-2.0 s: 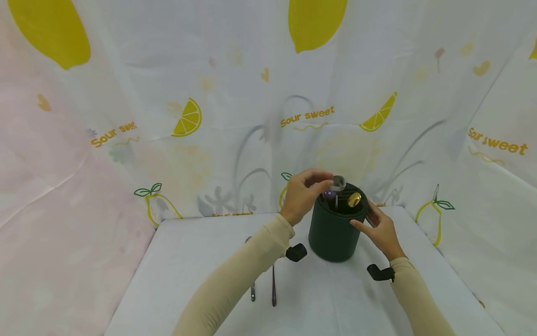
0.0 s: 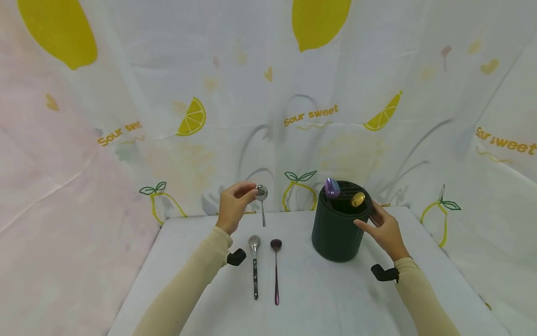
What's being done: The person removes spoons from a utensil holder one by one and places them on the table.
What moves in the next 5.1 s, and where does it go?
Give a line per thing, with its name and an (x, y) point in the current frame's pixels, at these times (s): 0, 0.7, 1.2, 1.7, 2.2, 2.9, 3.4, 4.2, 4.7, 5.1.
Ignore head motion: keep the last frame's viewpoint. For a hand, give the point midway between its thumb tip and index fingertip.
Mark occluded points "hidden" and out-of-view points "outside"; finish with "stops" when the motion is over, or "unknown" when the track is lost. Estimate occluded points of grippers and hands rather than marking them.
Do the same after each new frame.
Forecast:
slim silver spoon: (262, 202) (234, 220) (228, 236) (228, 247) (227, 251) (231, 258) stops
left hand: (253, 189) (222, 203) (216, 213) (216, 224) (216, 229) (221, 236) (219, 239) (211, 239) (216, 242) (218, 241)

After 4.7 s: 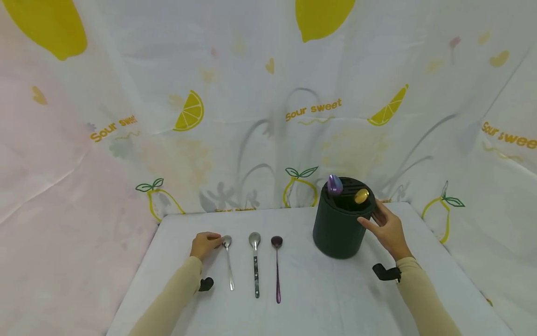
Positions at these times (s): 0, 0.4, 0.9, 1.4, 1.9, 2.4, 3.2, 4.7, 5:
slim silver spoon: (228, 258) (229, 258) (234, 272) stops
left hand: (216, 240) (218, 239) (218, 224) (227, 213) (241, 202) (278, 190) (312, 183) (331, 189) (330, 187)

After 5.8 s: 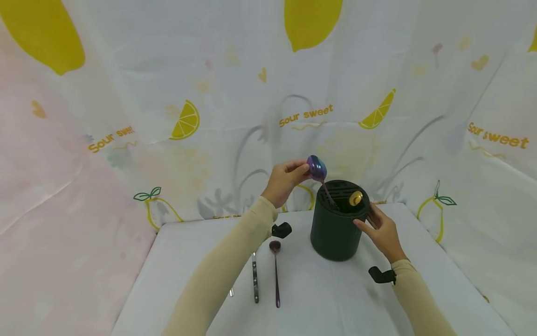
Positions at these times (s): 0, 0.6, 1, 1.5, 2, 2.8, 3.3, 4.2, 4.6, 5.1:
iridescent purple ornate spoon: (321, 178) (307, 175) (289, 181) (271, 192) (250, 208) (214, 237) (206, 246) (202, 258) (202, 262) (202, 265)
left hand: (306, 166) (288, 157) (272, 162) (253, 173) (234, 189) (199, 213) (190, 223) (189, 235) (190, 241) (192, 246)

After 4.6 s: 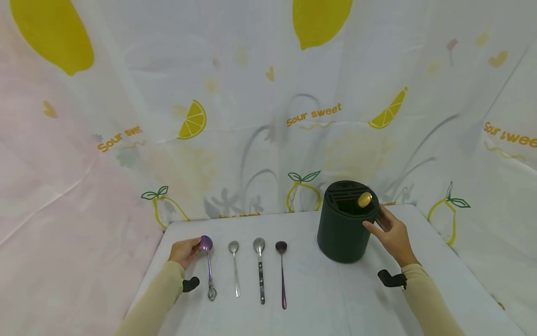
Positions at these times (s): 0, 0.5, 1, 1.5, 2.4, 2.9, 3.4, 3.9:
iridescent purple ornate spoon: (209, 263) (209, 266) (210, 268) (209, 269) (214, 274) stops
left hand: (197, 240) (198, 245) (199, 248) (196, 251) (196, 234) (236, 203) (277, 184) (319, 179)

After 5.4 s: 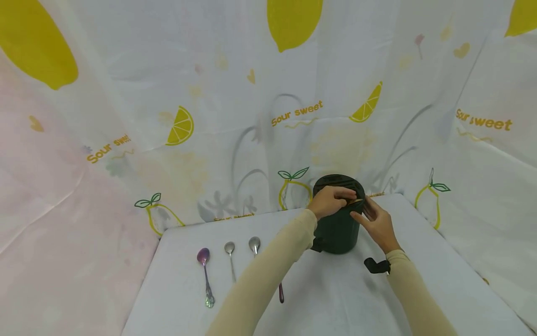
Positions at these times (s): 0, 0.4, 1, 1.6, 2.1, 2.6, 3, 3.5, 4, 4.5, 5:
gold spoon: (352, 201) hidden hidden (331, 189) (330, 190) (329, 186) (323, 183) (318, 180) (311, 176) (301, 184) (280, 191)
left hand: (349, 197) (347, 196) (334, 199) (328, 192) (324, 188) (320, 184) (314, 178) (306, 172) (298, 163) (289, 165) (271, 172)

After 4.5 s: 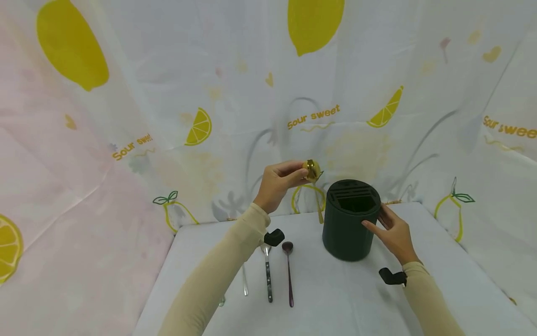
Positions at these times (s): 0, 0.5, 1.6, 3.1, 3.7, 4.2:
gold spoon: (315, 188) (294, 194) (237, 219) (189, 260) (184, 274) (184, 281)
left hand: (304, 169) (285, 174) (226, 196) (178, 234) (176, 249) (175, 257)

